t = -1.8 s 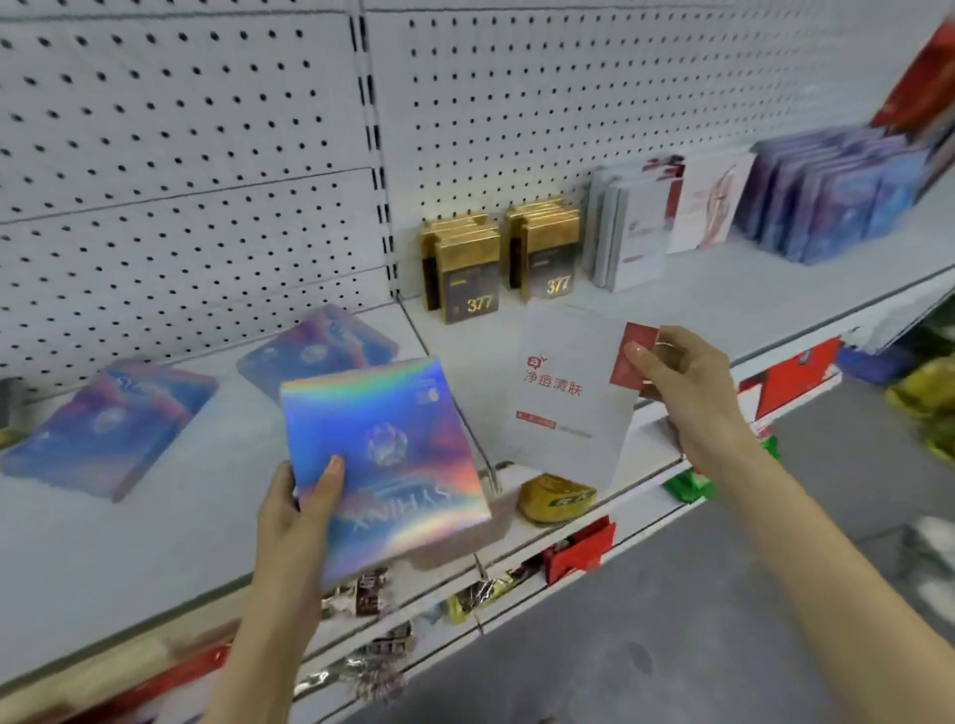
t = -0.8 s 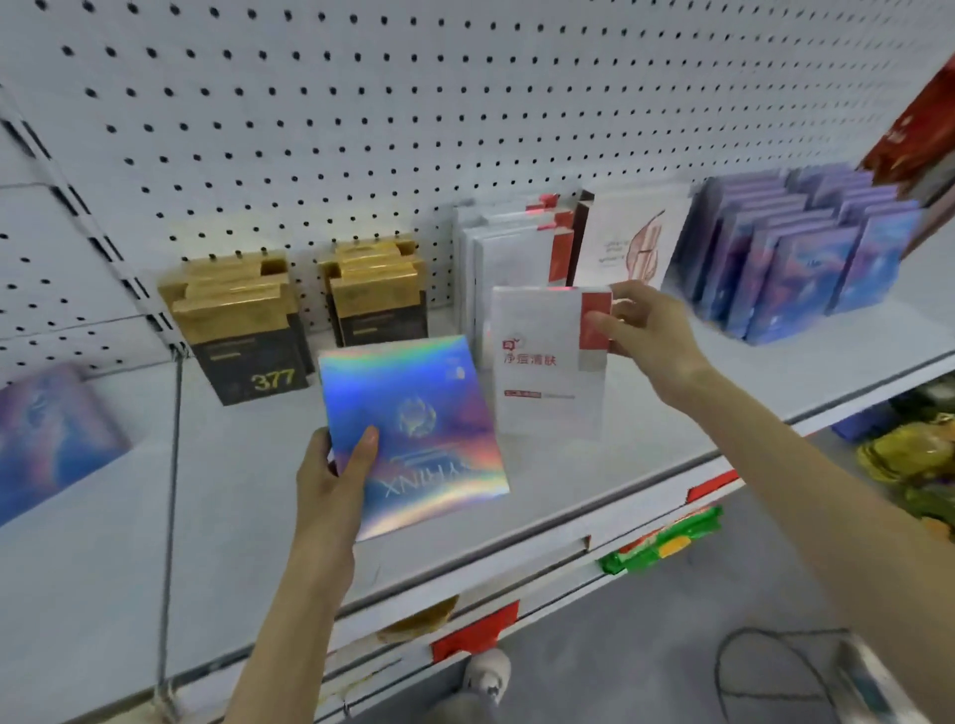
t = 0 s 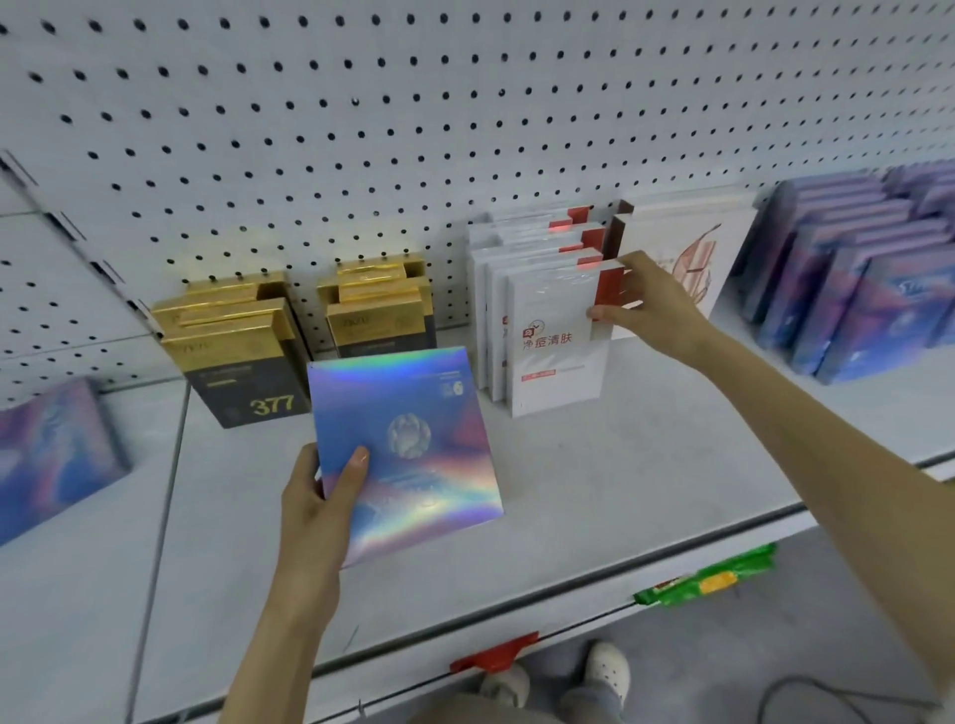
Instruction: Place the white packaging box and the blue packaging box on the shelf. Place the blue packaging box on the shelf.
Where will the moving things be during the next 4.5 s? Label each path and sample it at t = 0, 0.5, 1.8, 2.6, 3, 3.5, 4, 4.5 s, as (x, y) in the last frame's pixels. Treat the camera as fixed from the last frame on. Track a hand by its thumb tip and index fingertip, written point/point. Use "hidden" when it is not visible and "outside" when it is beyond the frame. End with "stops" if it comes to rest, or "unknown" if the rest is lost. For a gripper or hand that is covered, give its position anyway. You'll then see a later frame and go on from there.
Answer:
blue holographic SYRINX box: (406, 449) (491, 447) outside outside outside stops
left hand: (362, 447)/(356, 434) (449, 444)/(448, 428) (927, 306)/(942, 240) (901, 304)/(912, 235) (938, 375)/(939, 311) (744, 649)/(707, 593) outside outside
right hand: (589, 310)/(605, 274) (656, 327)/(659, 313) outside outside outside (810, 567)/(831, 497) (659, 710)/(657, 633) outside

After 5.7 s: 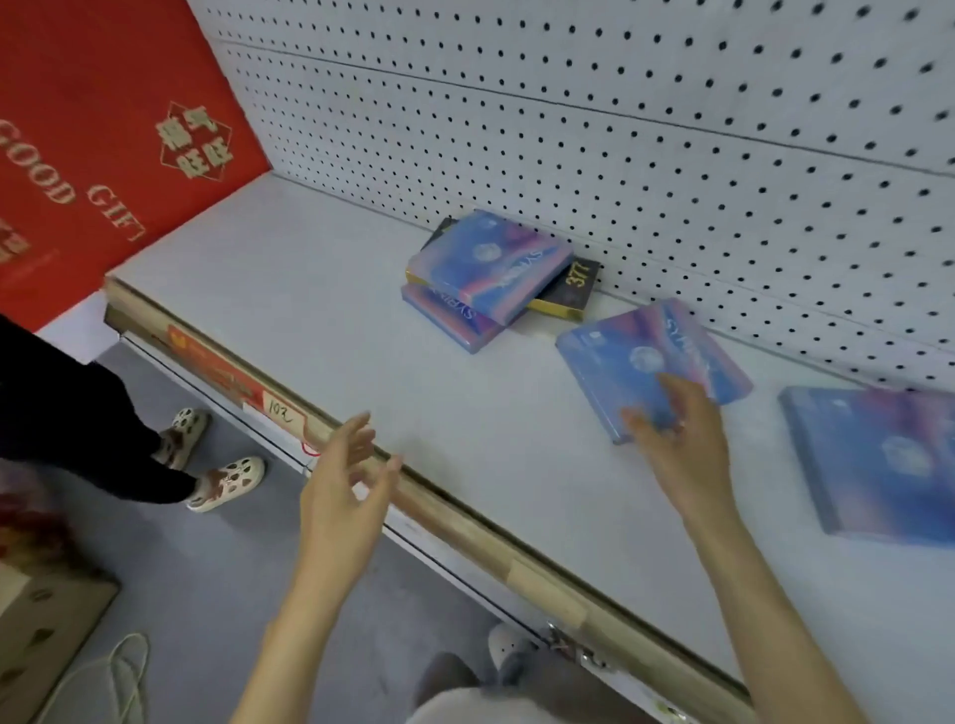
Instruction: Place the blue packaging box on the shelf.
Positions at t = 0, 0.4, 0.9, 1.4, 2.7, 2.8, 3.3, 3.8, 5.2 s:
blue holographic SYRINX box: (489, 261) (484, 262) (498, 274) (507, 273) outside outside hidden hidden hidden
blue holographic SYRINX box: (651, 366) (648, 376) (645, 369) (621, 426) hidden hidden hidden hidden hidden
left hand: (402, 459)/(379, 413) (437, 275)/(405, 247) (466, 276)/(432, 259) (469, 293)/(431, 268) outside unknown
right hand: (620, 411)/(648, 378) (644, 382)/(731, 382) (654, 381)/(740, 379) (657, 433)/(727, 460) unknown

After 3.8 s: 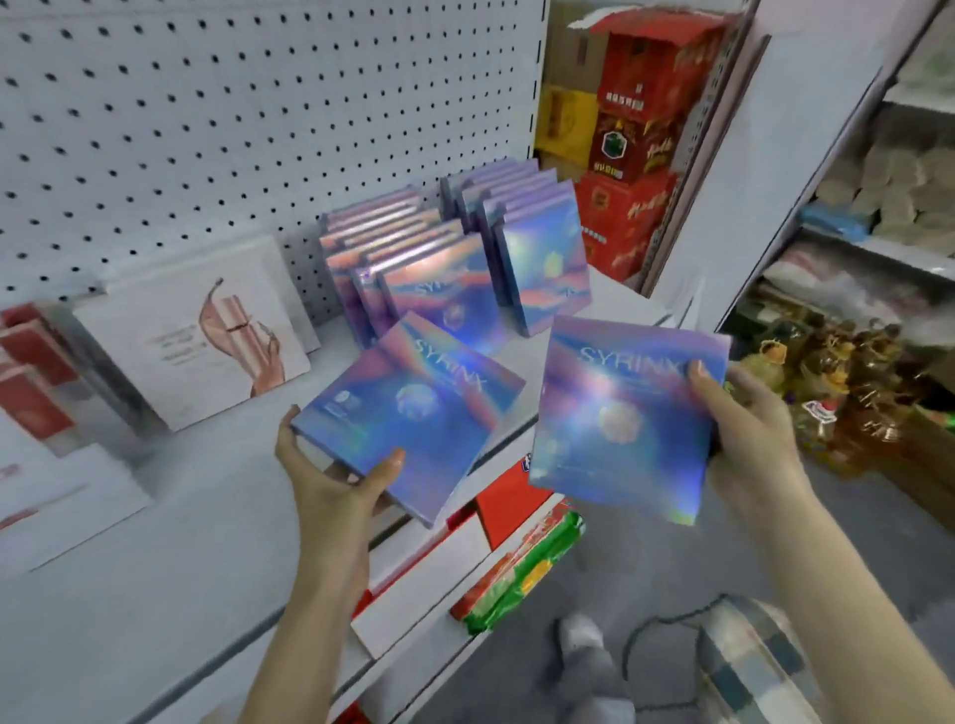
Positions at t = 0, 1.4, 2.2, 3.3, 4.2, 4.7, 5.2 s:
blue holographic SYRINX box: (548, 263) (548, 263) (548, 263) (574, 284) (598, 224) (563, 246) (568, 255)
blue holographic SYRINX box: (410, 412) (418, 347) (441, 322) stops
blue holographic SYRINX box: (627, 418) (592, 284) (603, 260) (564, 325) (594, 268) (599, 270) (595, 276)
left hand: (396, 452)/(309, 402) (427, 391)/(389, 411) (574, 300)/(550, 295) (517, 358)/(504, 360) (539, 304)/(535, 299) (558, 304)/(528, 315) (552, 312)/(523, 320)
right hand: (691, 364)/(683, 360) (613, 236)/(597, 244) (612, 236)/(590, 236) (567, 247)/(559, 239) (616, 260)/(613, 238) (588, 273)/(608, 235) (587, 277)/(593, 251)

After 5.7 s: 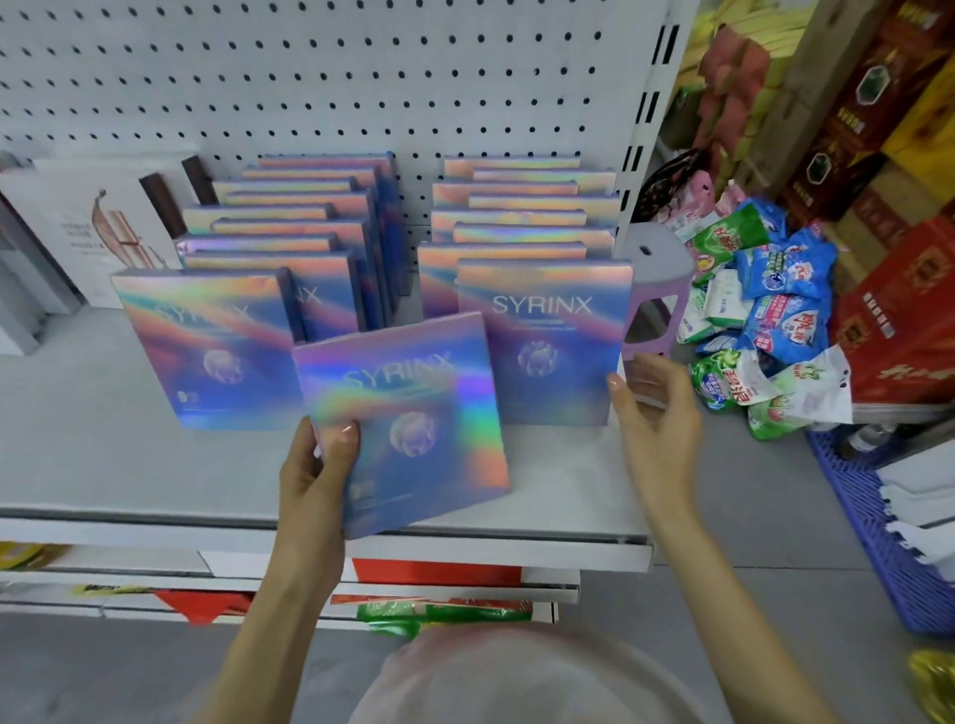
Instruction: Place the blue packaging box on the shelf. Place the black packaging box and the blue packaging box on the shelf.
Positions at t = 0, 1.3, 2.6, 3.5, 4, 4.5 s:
blue holographic SYRINX box: (404, 425) (521, 363) stops
left hand: (355, 426)/(362, 406) (58, 546)/(39, 522) outside outside outside outside
right hand: (614, 377)/(632, 359) (191, 524)/(208, 470) outside outside outside outside

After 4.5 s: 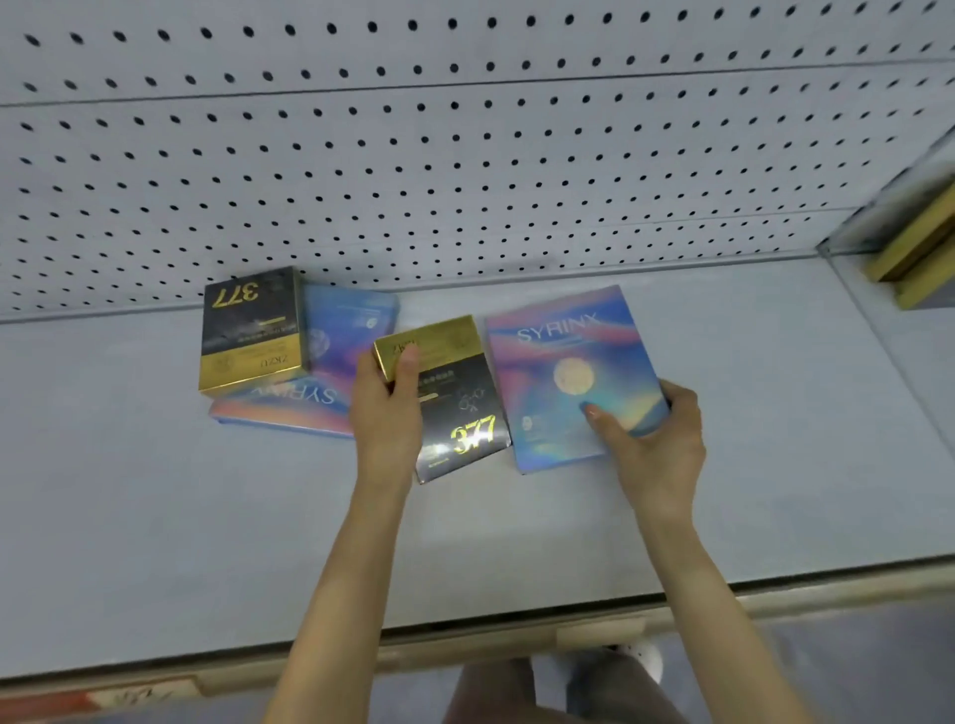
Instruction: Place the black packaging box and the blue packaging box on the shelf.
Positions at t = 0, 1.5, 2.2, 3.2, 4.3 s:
blue holographic SYRINX box: (575, 378) outside outside outside outside
black and gold 377 box: (445, 397) outside outside outside outside
left hand: (405, 343)/(405, 348) outside outside outside outside
right hand: (590, 406)/(645, 382) outside outside outside outside

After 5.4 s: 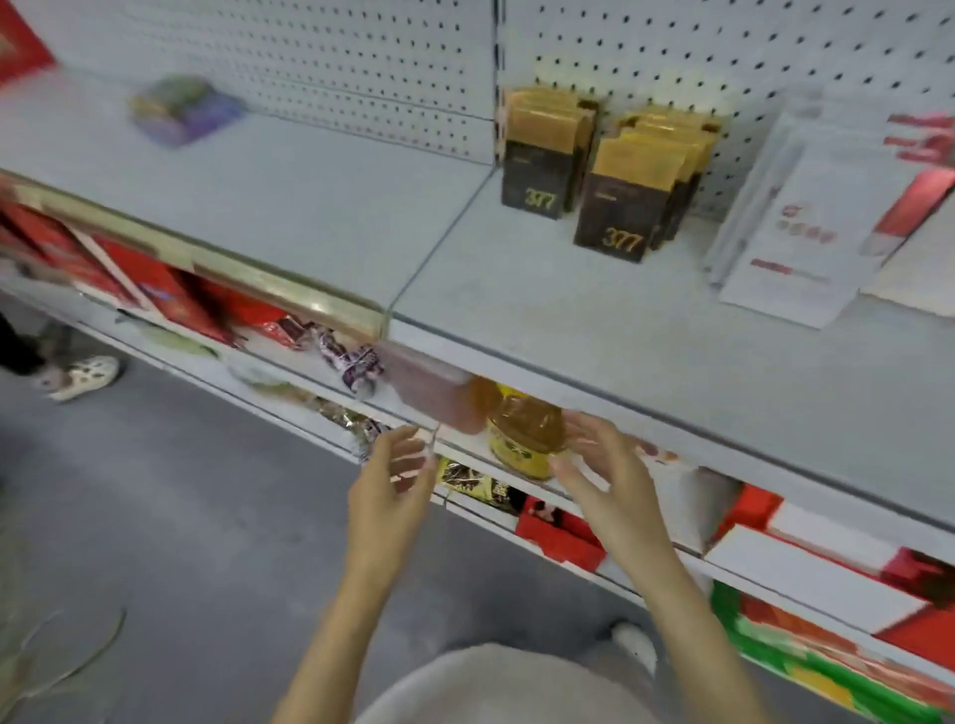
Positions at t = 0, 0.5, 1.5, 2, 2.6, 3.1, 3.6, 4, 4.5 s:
blue holographic SYRINX box: (197, 118) (197, 118) (197, 118) (191, 133) (201, 183) (170, 153) (204, 172) (293, 278) (490, 273)
black and gold 377 box: (170, 96) (170, 96) (170, 96) (169, 103) (145, 144) (141, 132) (138, 132) (257, 220) (437, 199)
left hand: (434, 458)/(426, 431) (198, 470)/(179, 448) (29, 106)/(27, 89) (145, 94)/(154, 101) (118, 118)/(136, 119) (119, 115)/(135, 99) (122, 98)/(120, 100) (233, 170)/(245, 187) (414, 150)/(419, 150)
right hand: (546, 458)/(558, 414) (236, 375)/(236, 334) (158, 132)/(182, 128) (175, 137)/(212, 139) (187, 182)/(226, 203) (166, 162)/(182, 153) (216, 170)/(215, 169) (319, 274)/(339, 274) (539, 236)/(564, 240)

